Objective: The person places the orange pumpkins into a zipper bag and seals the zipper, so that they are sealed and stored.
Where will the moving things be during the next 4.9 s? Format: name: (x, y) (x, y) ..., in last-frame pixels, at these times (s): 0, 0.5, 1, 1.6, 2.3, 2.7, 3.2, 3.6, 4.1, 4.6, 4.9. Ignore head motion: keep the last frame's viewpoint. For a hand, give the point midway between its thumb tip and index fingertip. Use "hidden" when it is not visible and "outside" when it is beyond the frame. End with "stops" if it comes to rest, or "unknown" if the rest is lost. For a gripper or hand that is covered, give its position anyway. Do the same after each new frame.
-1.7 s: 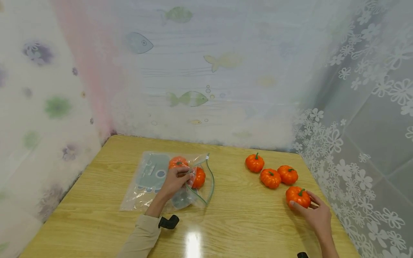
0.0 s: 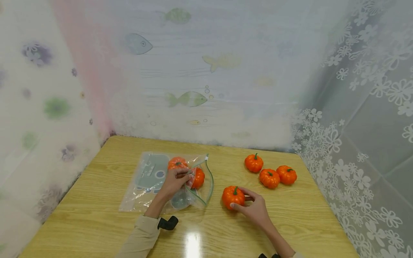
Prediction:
small orange pumpkin: (177, 166) (177, 166) (177, 166) (171, 165) (169, 163) (169, 163) (165, 164) (165, 164) (162, 164) stops
small orange pumpkin: (196, 178) (196, 178) (196, 178) (189, 172) (187, 168) (187, 168) (184, 169) (184, 168) (182, 168) stops
small orange pumpkin: (233, 198) (219, 189) (208, 188) (201, 185) (201, 178) (204, 177) (200, 179) (201, 177) stops
right hand: (233, 195) (220, 188) (208, 186) (200, 183) (198, 176) (202, 175) (197, 178) (198, 176) stops

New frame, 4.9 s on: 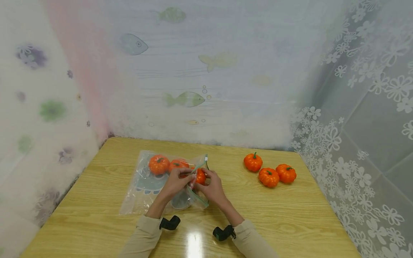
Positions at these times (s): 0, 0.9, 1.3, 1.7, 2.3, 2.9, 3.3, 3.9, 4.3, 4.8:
right hand: (195, 174) (193, 174) (195, 173) (196, 172) (203, 175) (229, 178) (249, 179) (272, 177) stops

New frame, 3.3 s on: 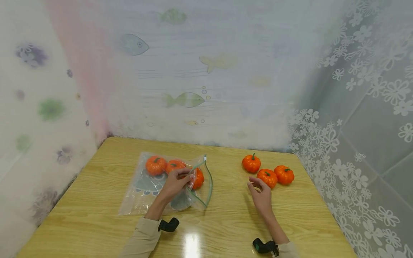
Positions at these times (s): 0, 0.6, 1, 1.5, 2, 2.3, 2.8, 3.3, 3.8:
right hand: (247, 179) (270, 178) (270, 179) (270, 177) (268, 176) (266, 176) (267, 176) (267, 176) (262, 177)

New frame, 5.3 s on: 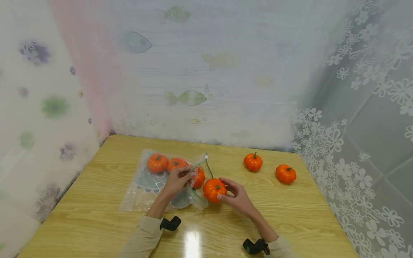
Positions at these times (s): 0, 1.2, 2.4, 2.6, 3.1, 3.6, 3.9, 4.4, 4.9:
small orange pumpkin: (196, 178) (196, 173) (193, 170) stops
small orange pumpkin: (214, 191) (203, 191) (193, 190) (191, 190) (188, 192) stops
right hand: (217, 187) (204, 186) (195, 187) (195, 185) (193, 187) (192, 187) (196, 184) (217, 178) (240, 173)

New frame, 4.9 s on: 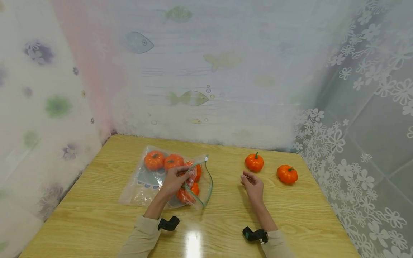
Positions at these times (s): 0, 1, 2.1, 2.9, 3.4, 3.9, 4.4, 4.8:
small orange pumpkin: (254, 163) (254, 163) (255, 163) (254, 164) (247, 166) (234, 164) (219, 172) (205, 185)
right hand: (241, 173) (257, 162) (254, 160) (254, 162) (247, 163) (235, 163) (221, 174) (209, 184)

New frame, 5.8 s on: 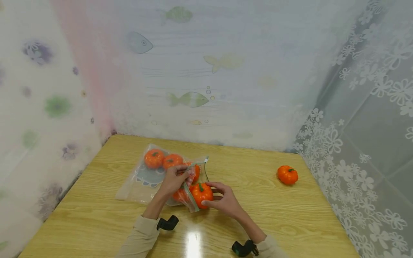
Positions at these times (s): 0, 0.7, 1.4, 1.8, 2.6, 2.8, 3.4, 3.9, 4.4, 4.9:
small orange pumpkin: (181, 191) (174, 186) (171, 182) (167, 179) (164, 178) stops
small orange pumpkin: (201, 196) (192, 191) (186, 191) (183, 190) (178, 191) stops
right hand: (202, 191) (192, 186) (188, 186) (186, 185) (182, 187) (183, 187) (203, 180) (230, 179) (256, 182) (283, 177)

